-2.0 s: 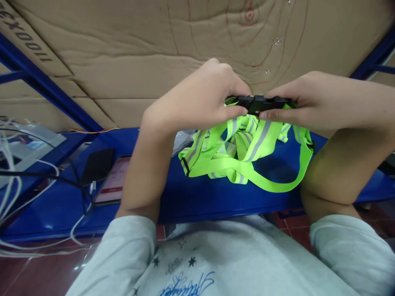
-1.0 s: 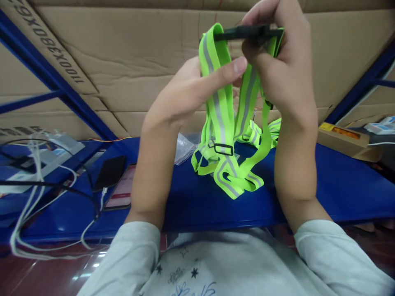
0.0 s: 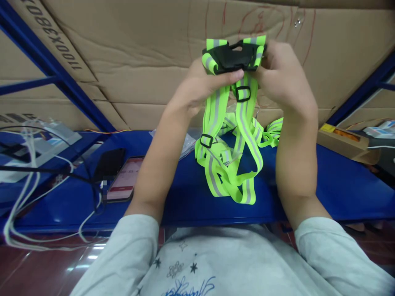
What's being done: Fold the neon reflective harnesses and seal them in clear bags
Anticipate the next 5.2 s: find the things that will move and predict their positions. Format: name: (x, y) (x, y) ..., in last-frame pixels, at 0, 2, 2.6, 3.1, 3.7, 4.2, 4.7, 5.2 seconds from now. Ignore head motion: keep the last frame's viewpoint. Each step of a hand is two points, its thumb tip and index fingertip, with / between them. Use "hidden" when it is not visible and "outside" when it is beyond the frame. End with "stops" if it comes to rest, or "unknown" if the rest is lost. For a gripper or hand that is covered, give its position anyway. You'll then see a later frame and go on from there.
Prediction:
neon green reflective harness with black buckle: (231, 119) (232, 113) (229, 121) (225, 128) (225, 126) (224, 118) (221, 124) (226, 119)
left hand: (245, 74)/(244, 56) (238, 74)/(247, 80) (219, 42)/(253, 71) (225, 54)/(242, 63) (237, 85)/(243, 85) (216, 44)/(236, 68) (211, 89)/(218, 77) (216, 79)/(223, 71)
right hand: (240, 70)/(236, 59) (239, 50)/(244, 48) (240, 73)/(237, 54) (235, 83)/(230, 51) (231, 85)/(243, 75) (229, 74)/(231, 56) (225, 82)/(221, 66) (227, 83)/(232, 57)

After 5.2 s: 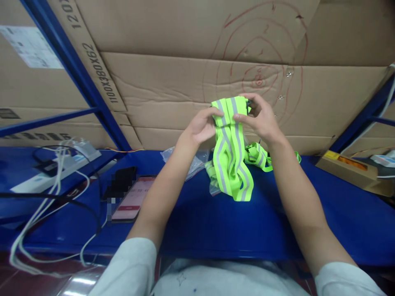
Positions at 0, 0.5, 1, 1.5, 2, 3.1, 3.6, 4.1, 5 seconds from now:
neon green reflective harness with black buckle: (231, 146) (231, 144) (227, 143) (232, 139) (228, 126) (235, 129) (237, 124) (234, 118) (233, 121)
left hand: (223, 115)/(229, 110) (227, 107)/(234, 107) (225, 123)/(224, 105) (229, 131)/(229, 98) (236, 129)/(237, 100) (242, 129)/(244, 123) (244, 121)/(246, 119) (236, 127)/(240, 116) unknown
right hand: (233, 119)/(237, 99) (230, 116)/(245, 99) (231, 130)/(230, 118) (232, 126)/(235, 111) (238, 111)/(241, 97) (235, 107)/(243, 96) (239, 105)/(247, 93) (231, 118)/(235, 94) (237, 104)/(233, 103)

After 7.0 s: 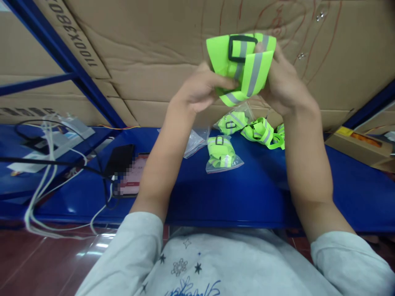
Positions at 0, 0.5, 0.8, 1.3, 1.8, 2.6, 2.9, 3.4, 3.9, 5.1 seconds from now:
neon green reflective harness with black buckle: (242, 66) (251, 76) (258, 53) (272, 60) (257, 136) (254, 161) (249, 192) (248, 196) (248, 194) (257, 157)
clear plastic zip bag: hidden hidden hidden hidden hidden (195, 143) (221, 167) (220, 167) (221, 168) (217, 165)
left hand: (236, 84)/(243, 54) (247, 97)/(268, 63) (249, 73)/(254, 36) (274, 74)/(290, 48) (264, 151)/(261, 116) (200, 145)/(200, 146) (237, 167)/(233, 170) (232, 166)/(230, 168) (226, 199)/(245, 160) (244, 185)/(238, 142)
right hand: (254, 43)/(253, 40) (255, 60)/(254, 60) (259, 62)/(280, 25) (277, 48)/(291, 9) (268, 128)/(253, 111) (253, 154)/(250, 146) (250, 195)/(230, 162) (244, 198)/(228, 168) (240, 188)/(229, 176) (253, 152)/(257, 142)

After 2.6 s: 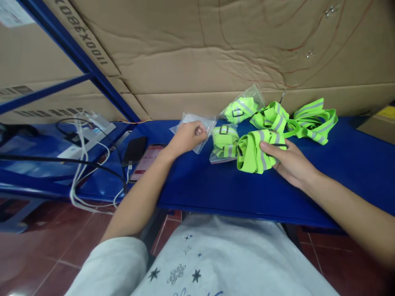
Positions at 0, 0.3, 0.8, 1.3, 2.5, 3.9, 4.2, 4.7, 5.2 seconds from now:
neon green reflective harness with black buckle: (259, 151) (250, 184) (250, 188) (251, 185) (263, 146) (248, 164) (250, 165) (252, 166) (249, 170)
clear plastic zip bag: (199, 133) (222, 157) (221, 157) (223, 158) (219, 155) (213, 169) (214, 172) (213, 178) (210, 182)
left hand: (204, 135)/(204, 136) (239, 158)/(235, 160) (234, 156)/(232, 158) (228, 189)/(249, 150) (248, 176)/(241, 130) (245, 182)/(235, 138) (245, 185)/(239, 145) (248, 186)/(241, 142) (249, 187)/(243, 148)
right hand: (257, 143)/(257, 134) (251, 187)/(232, 152) (245, 190)/(231, 159) (242, 180)/(233, 167) (258, 140)/(265, 130) (244, 165)/(241, 159) (246, 159)/(247, 155) (249, 163)/(251, 159) (244, 174)/(245, 159)

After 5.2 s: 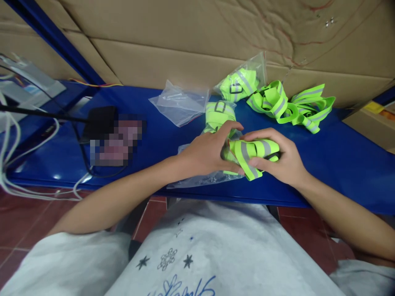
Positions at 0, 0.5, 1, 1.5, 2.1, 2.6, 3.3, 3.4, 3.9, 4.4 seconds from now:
neon green reflective harness with black buckle: (250, 156) (254, 151) (255, 155) (266, 153) (250, 161) (249, 161) (249, 156) (250, 156) (246, 152) (247, 158)
clear plastic zip bag: (202, 167) (206, 159) (206, 161) (208, 167) (204, 172) (207, 175) (205, 171) (204, 172) (203, 169) (208, 173)
left hand: (246, 174)/(242, 131) (244, 167)/(239, 122) (244, 171)/(227, 144) (247, 174)/(231, 149) (248, 181)/(232, 153) (255, 182)/(236, 154) (254, 176)/(239, 147) (252, 175)/(239, 149) (254, 173)/(239, 138) (253, 165)/(249, 134)
right hand: (244, 161)/(246, 143) (246, 153)/(249, 137) (246, 163)/(248, 144) (258, 159)/(261, 138) (242, 163)/(242, 149) (247, 145)/(248, 141) (245, 178)/(246, 133) (249, 183)/(246, 135) (242, 160)/(246, 129) (248, 143)/(245, 137)

